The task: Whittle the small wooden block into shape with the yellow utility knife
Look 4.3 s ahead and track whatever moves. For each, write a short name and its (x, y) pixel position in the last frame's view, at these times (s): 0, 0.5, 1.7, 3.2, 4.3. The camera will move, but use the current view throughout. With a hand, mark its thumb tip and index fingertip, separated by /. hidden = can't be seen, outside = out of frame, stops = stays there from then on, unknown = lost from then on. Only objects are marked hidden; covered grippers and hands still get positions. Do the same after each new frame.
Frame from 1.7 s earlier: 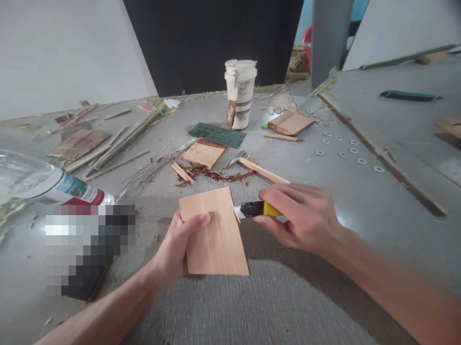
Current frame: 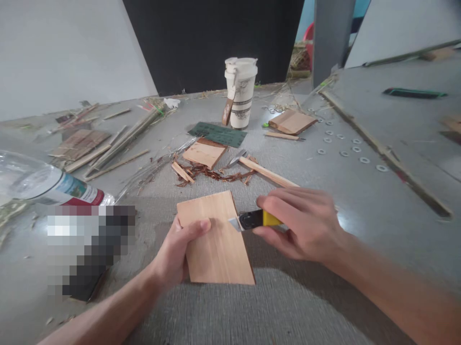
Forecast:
small flat wooden block: (214, 239) (215, 236) (216, 235) (210, 228) (213, 238)
yellow and black utility knife: (265, 218) (264, 211) (263, 205) (261, 201) (291, 211)
left hand: (213, 221)/(211, 207) (211, 219)/(208, 208) (212, 213)/(209, 209) (210, 212)/(210, 210) (214, 217)/(208, 213)
right hand: (254, 226)/(263, 217) (254, 219)/(264, 212) (252, 212)/(263, 209) (250, 206)/(261, 203) (263, 211)/(284, 214)

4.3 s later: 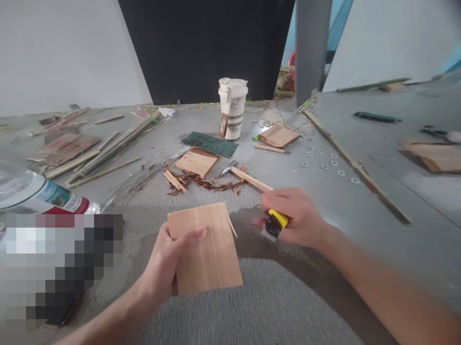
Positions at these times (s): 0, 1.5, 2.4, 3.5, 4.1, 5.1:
small flat wooden block: (204, 248) (215, 261) (202, 260) (204, 265) (203, 257) (204, 264)
yellow and black utility knife: (277, 219) (269, 226) (274, 203) (257, 225) (264, 212) (289, 182)
left hand: (205, 226)/(199, 222) (222, 243)/(212, 233) (203, 239)/(198, 227) (205, 236)/(203, 227) (205, 233)/(200, 224) (206, 246)/(199, 229)
right hand: (253, 220)/(272, 223) (252, 246)/(271, 246) (247, 216)/(260, 223) (248, 235)/(248, 225) (256, 220)/(250, 213) (276, 179)/(273, 179)

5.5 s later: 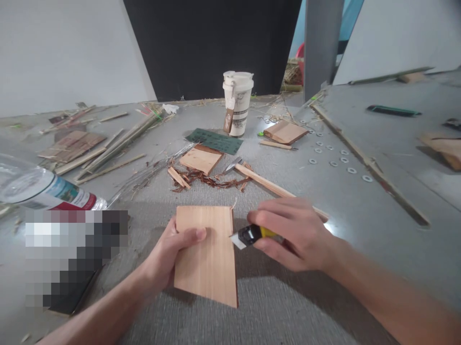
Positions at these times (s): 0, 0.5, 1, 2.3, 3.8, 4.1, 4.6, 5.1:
small flat wooden block: (205, 253) (222, 287) (208, 258) (203, 224) (201, 229) (202, 231) (201, 236) (198, 226)
yellow and black utility knife: (263, 231) (296, 179) (274, 205) (254, 228) (254, 233) (255, 233) (266, 208) (253, 239)
left hand: (209, 231)/(205, 222) (225, 271)/(223, 246) (208, 235)/(201, 224) (205, 209)/(200, 201) (206, 215)/(200, 208) (206, 214)/(201, 206) (203, 221)/(199, 211) (200, 210)/(197, 204)
right hand: (254, 243)/(256, 232) (282, 178)/(280, 177) (266, 210)/(262, 204) (245, 237)/(250, 230) (245, 245)/(250, 228) (244, 244)/(250, 227) (262, 204)/(263, 199) (244, 255)/(249, 238)

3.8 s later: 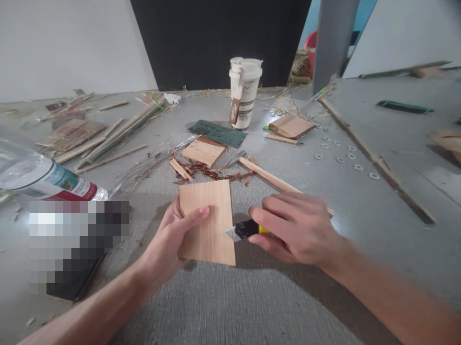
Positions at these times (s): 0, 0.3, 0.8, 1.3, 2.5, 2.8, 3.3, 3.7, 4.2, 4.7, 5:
small flat wooden block: (206, 221) (207, 223) (205, 228) (203, 218) (208, 219) (208, 220) (209, 223) (199, 213) (210, 228) (211, 225) (212, 224)
yellow and black utility knife: (261, 227) (261, 226) (274, 202) (260, 233) (257, 210) (258, 209) (259, 216) (249, 243) (261, 225) (260, 216) (260, 202)
left hand: (212, 207)/(205, 200) (212, 206)/(206, 198) (209, 213)/(203, 204) (205, 202)/(200, 196) (207, 204)/(200, 198) (208, 203)/(202, 198) (209, 206)/(201, 201) (201, 202)/(193, 195) (210, 210)/(203, 203) stops
right hand: (252, 239)/(256, 221) (251, 238)/(256, 220) (270, 198)/(270, 192) (251, 249)/(255, 232) (245, 216)/(251, 210) (246, 215)/(253, 209) (247, 223)/(252, 217) (243, 255)/(247, 235) (249, 240)/(252, 224) (247, 223)/(255, 215) (249, 207)/(256, 203)

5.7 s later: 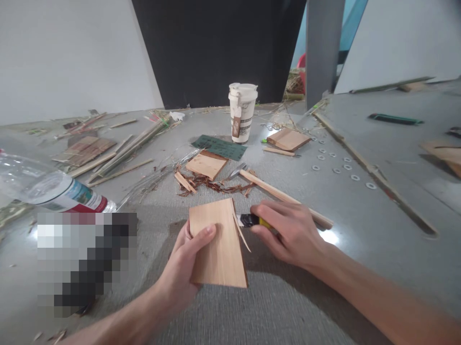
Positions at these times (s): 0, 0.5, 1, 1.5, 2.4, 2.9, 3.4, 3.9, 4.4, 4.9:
small flat wooden block: (216, 243) (199, 225) (212, 241) (218, 248) (229, 263) (217, 239) (219, 248) (211, 238) (217, 246) (220, 247)
yellow and black utility knife: (261, 221) (256, 243) (262, 235) (265, 226) (303, 170) (269, 215) (267, 219) (278, 199) (265, 222) (270, 218)
left hand: (217, 224)/(210, 219) (205, 214)/(194, 204) (215, 223)/(209, 215) (220, 229)/(214, 218) (234, 251)/(223, 233) (222, 223)/(215, 213) (221, 225)/(213, 217) (214, 219)/(209, 211) (223, 227)/(216, 215) (224, 230)/(216, 217)
right hand: (251, 227)/(255, 224) (247, 254)/(250, 237) (252, 249)/(254, 234) (255, 232)/(259, 224) (291, 169)/(293, 180) (258, 219)/(257, 214) (253, 228)/(258, 220) (271, 201)/(267, 199) (255, 229)/(259, 225) (258, 227)/(261, 215)

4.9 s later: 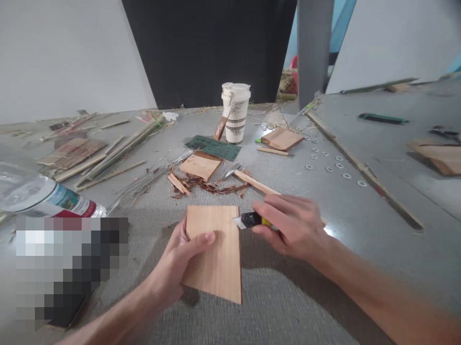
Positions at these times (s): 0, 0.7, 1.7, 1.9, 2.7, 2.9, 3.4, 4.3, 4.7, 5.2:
small flat wooden block: (212, 251) (209, 252) (206, 224) (207, 225) (210, 228) stops
yellow and black utility knife: (264, 219) (271, 207) (250, 242) (249, 240) (245, 243) (244, 244) (245, 243) (245, 240) (243, 246) (241, 248)
left hand: (216, 234)/(210, 220) (212, 232)/(210, 221) (209, 225)/(202, 206) (211, 227)/(203, 207) (214, 236)/(202, 225) unknown
right hand: (251, 229)/(254, 216) (262, 210)/(257, 207) (246, 251)/(254, 247) (244, 244)/(256, 245) (241, 249)/(246, 247) (241, 249)/(247, 248) (241, 246)/(248, 245) (242, 244)/(250, 244) (240, 249)/(249, 247) (239, 253)/(247, 252)

